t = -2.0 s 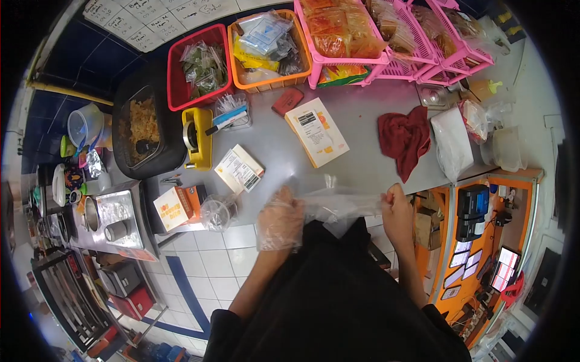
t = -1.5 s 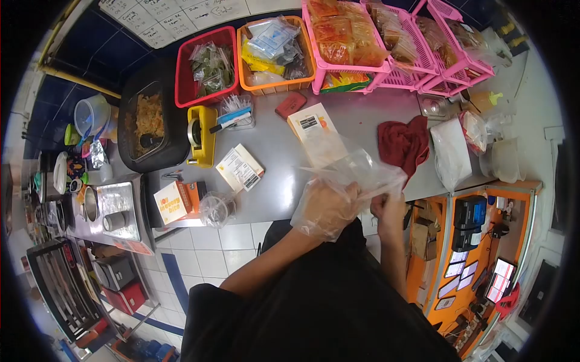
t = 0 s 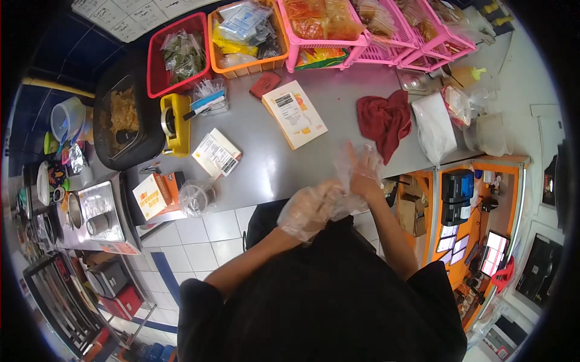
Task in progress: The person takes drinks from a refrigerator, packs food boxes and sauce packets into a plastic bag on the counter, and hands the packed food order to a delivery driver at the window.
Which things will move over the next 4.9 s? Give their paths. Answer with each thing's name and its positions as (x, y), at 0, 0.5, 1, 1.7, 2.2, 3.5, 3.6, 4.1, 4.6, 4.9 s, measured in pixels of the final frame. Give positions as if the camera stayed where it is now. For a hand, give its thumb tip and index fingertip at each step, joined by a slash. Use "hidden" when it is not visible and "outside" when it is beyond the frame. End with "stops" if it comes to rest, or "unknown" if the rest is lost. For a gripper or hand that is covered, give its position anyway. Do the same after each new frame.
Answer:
clear plastic carrier bag: (356, 176) (335, 172) (337, 185) (308, 190) (311, 180) (297, 160) (295, 161) (296, 165) (285, 172) (282, 161)
long white and yellow food box: (294, 114) (294, 114) (294, 114) (285, 114) (310, 91) (305, 162) (308, 152) (303, 160) stops
left hand: (334, 195)/(339, 187) (318, 175)/(304, 158) (297, 206)/(304, 201) (285, 182)/(297, 190) (257, 164)/(276, 161) (259, 155)/(256, 167) (280, 159)/(278, 170) (295, 151)/(299, 140) (296, 190)/(309, 184) (276, 181)/(290, 179)
right hand: (345, 173)/(352, 143) (327, 183)/(332, 151) (344, 187)/(335, 169) (277, 135)/(281, 88) (312, 103)/(314, 46) (333, 177)/(291, 161) (336, 171)/(293, 151) (329, 174)/(295, 154) (316, 157)/(302, 156) (231, 56)/(234, 48)

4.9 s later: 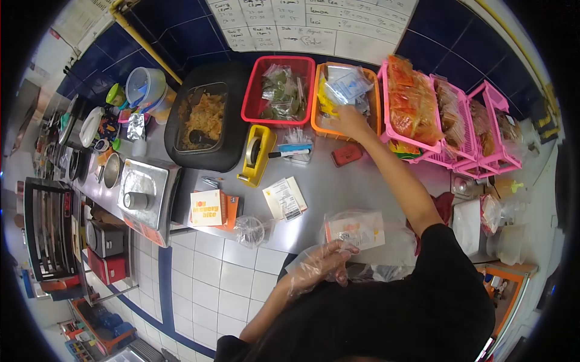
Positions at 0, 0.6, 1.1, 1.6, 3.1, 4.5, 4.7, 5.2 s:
clear plastic carrier bag: (355, 237) (359, 238) (355, 240) (363, 245) (363, 247) (368, 245) (366, 246) (370, 249)
long white and yellow food box: (354, 232) (354, 232) (354, 232) (354, 232) (354, 232) (361, 242) (368, 227) (371, 236)
clear bag of white plastic cutlery: (330, 123) (330, 123) (329, 117) (345, 103) (374, 101) (359, 124) stops
left hand: (348, 252)/(357, 253) (350, 247)/(357, 250) (342, 251)/(350, 251) (347, 253)/(353, 253) (352, 122)/(348, 121) (336, 239)/(336, 226) (320, 255)/(328, 251) (354, 274)/(348, 266)
right hand: (332, 120)/(336, 113) (333, 121)/(335, 115) (324, 112)/(325, 113) (359, 81)/(362, 77) (425, 93)/(416, 96) (365, 246)/(344, 224) (363, 244)/(357, 206) (370, 254)/(368, 213)

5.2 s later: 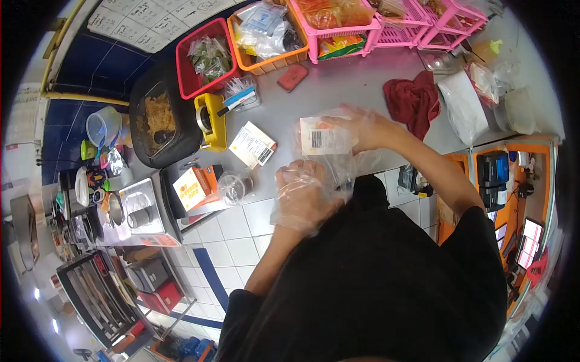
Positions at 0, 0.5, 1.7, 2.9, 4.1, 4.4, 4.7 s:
clear plastic carrier bag: (335, 149) (349, 144) (336, 148) (337, 128) (332, 143) (334, 137) (317, 131)
long white and yellow food box: (329, 135) (344, 138) (324, 139) (332, 137) (322, 161) (328, 155) (322, 148)
left hand: (335, 185)/(325, 179) (290, 159)/(293, 154) (280, 152)/(263, 142) (323, 102)/(304, 81) (322, 144)/(320, 131) (285, 130)/(305, 135) (268, 127)/(284, 127)
right hand: (353, 160)/(327, 117) (403, 160)/(422, 148) (331, 159)/(318, 122) (350, 106)/(360, 68) (332, 128)/(326, 136) (338, 125)/(338, 139) (325, 128)/(322, 122)

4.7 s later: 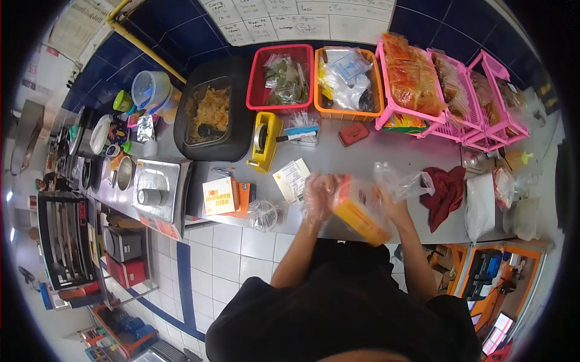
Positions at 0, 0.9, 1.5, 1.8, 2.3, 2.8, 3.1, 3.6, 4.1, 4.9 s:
clear plastic carrier bag: (372, 199) (354, 198) (360, 192) (365, 198) (360, 191) (357, 198) (360, 200) (360, 201) (361, 199) (378, 192)
long white and yellow food box: (361, 210) (358, 201) (358, 201) (358, 201) (358, 201) (358, 201) (358, 201) (358, 201) (358, 201) (366, 196)
wrapped toothpick: hidden hidden (331, 120) (374, 180) (366, 198) (362, 200) (362, 205) (363, 204) (363, 203) hidden
left hand: (328, 177)/(342, 182) (341, 198)/(351, 183) (334, 201)/(345, 187) (366, 206)/(361, 190) (365, 198)/(357, 201) (358, 209)/(357, 205) (361, 211)/(360, 207) (362, 207)/(360, 203) (362, 207)/(360, 204) (371, 209)/(372, 203)
right hand: (371, 194)/(369, 187) (307, 116)/(308, 111) (344, 119)/(344, 116) (374, 184)/(372, 179) (369, 202)/(370, 200) (368, 204)/(367, 202) (371, 206)/(367, 203) (373, 205)/(368, 202) (370, 206)/(368, 203) (378, 210)/(380, 201)

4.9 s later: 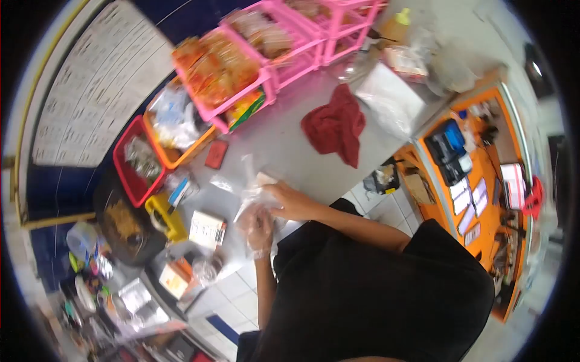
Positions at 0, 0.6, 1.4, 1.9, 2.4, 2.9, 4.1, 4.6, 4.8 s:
clear plastic carrier bag: (255, 195) (389, 90) (446, 91) (430, 91) (432, 95) stops
long white and yellow food box: (258, 199) (382, 107) (438, 99) (426, 97) stops
stack of white plastic bags: (391, 100) (391, 100) (391, 100) (381, 115) (383, 114) (380, 116) (380, 121) stops
clear plastic carrier bag: hidden hidden hidden hidden hidden (371, 129) (461, 97) (392, 85) (388, 88)
left hand: (264, 210)/(261, 206) (246, 279)/(235, 280) (379, 127)/(374, 138) (366, 132)/(362, 135) (362, 142)/(357, 140) (364, 142)/(359, 140) (428, 112)/(424, 85) (393, 80)/(374, 61) (393, 79)/(375, 63)
right hand: (270, 206)/(268, 196) (398, 93)/(396, 88) (459, 87)/(460, 91) (434, 92)/(437, 94) (381, 118)/(381, 110) (378, 116)/(381, 116) (495, 95)/(481, 100) (506, 182)/(512, 193) (505, 181)/(510, 191)

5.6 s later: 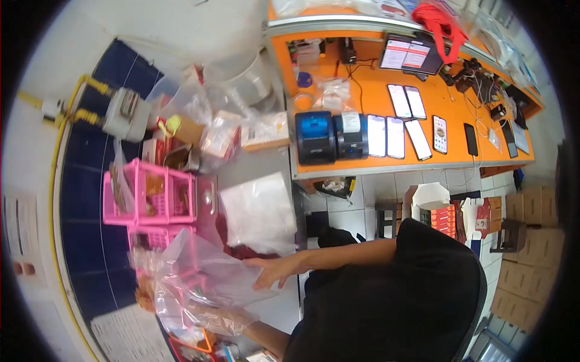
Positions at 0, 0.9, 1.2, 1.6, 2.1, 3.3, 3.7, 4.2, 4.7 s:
clear plastic carrier bag: (207, 281) (254, 343) (257, 357) (251, 358) (260, 342) (266, 355) (284, 324) (273, 344) (294, 340)
small white box with orange lettering: outside outside outside outside outside outside outside (257, 357) (255, 349)
left hand: (196, 293)/(188, 287) (233, 354)/(241, 350) outside outside (263, 357)/(263, 351) (266, 347)/(260, 346) (279, 329)/(274, 324) (271, 348)/(273, 341) (279, 341)/(279, 336)
right hand: (256, 292)/(247, 276) (258, 323)/(259, 324) (256, 342)/(262, 339) (254, 346)/(257, 345) (242, 327)/(242, 323) outside outside outside outside

